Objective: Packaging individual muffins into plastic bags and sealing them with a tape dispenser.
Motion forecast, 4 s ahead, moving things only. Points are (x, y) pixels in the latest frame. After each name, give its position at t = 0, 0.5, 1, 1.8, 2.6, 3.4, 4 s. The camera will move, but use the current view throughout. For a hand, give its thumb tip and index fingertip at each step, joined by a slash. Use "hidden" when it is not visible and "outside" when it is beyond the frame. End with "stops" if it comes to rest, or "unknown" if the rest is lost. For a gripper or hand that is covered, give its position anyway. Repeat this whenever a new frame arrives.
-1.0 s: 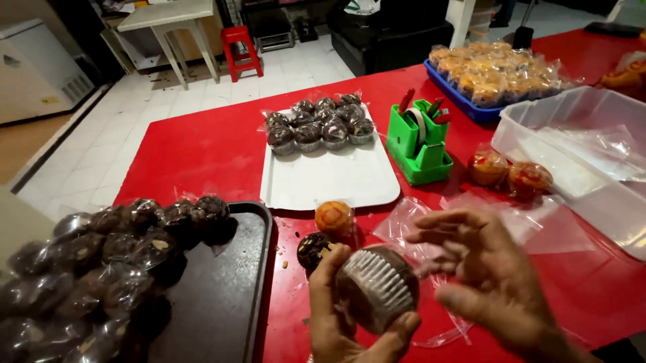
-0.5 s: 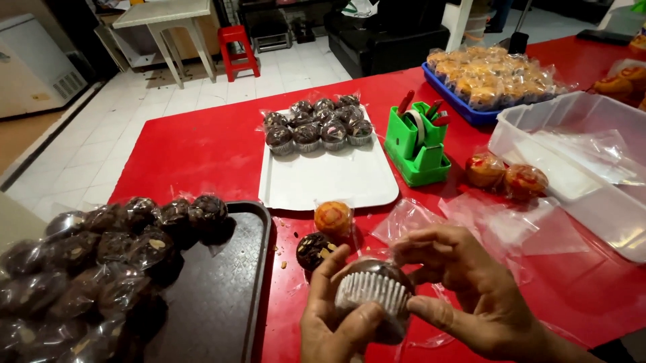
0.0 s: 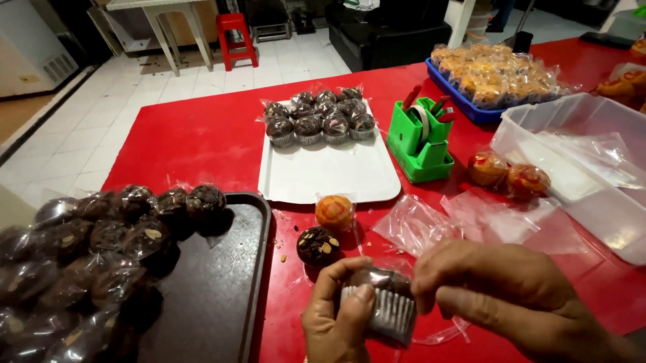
wrapped chocolate muffin: (378, 302) (361, 293) (367, 294) (375, 297) (365, 300) (277, 302) (210, 252)
left hand: (363, 292)/(364, 264) (364, 277)/(355, 259) (366, 276)/(363, 259) (388, 304)/(369, 260) (353, 304)/(346, 263) (241, 303)/(238, 267) (187, 284)/(182, 275)
right hand: (446, 294)/(422, 296) (393, 313)/(414, 326) (386, 299)/(408, 313) (405, 312)/(428, 314) (404, 311)/(419, 313) (293, 339)/(271, 263) (208, 279)/(220, 232)

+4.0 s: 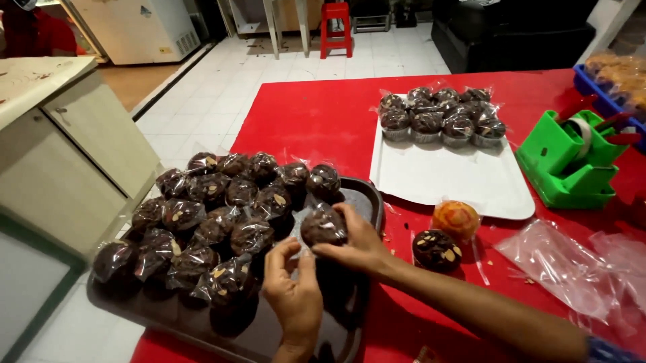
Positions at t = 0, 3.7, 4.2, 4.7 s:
wrapped chocolate muffin: (323, 228) (286, 233) stops
white tray of chocolate muffins: (447, 161) (458, 162) (457, 187) (448, 202)
dark tray of chocolate muffins: (247, 257) hidden hidden (266, 207)
right hand: (315, 252)/(329, 211) (445, 203)/(456, 227) (461, 233)/(476, 253) (489, 174)/(498, 138)

